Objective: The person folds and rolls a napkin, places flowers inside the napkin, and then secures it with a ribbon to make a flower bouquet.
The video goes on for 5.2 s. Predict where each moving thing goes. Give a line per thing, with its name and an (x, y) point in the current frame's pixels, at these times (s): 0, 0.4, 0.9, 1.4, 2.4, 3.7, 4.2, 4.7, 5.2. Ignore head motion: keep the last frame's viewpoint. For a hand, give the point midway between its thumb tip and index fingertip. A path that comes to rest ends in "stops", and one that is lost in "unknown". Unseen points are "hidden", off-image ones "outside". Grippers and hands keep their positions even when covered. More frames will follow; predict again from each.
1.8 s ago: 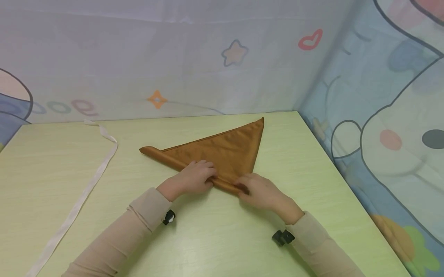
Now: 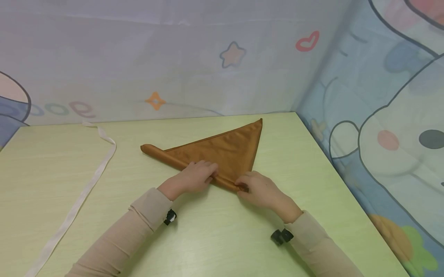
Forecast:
left hand: (213, 176) (213, 176) (212, 177) (213, 176) (213, 178) (209, 186) (209, 185) stops

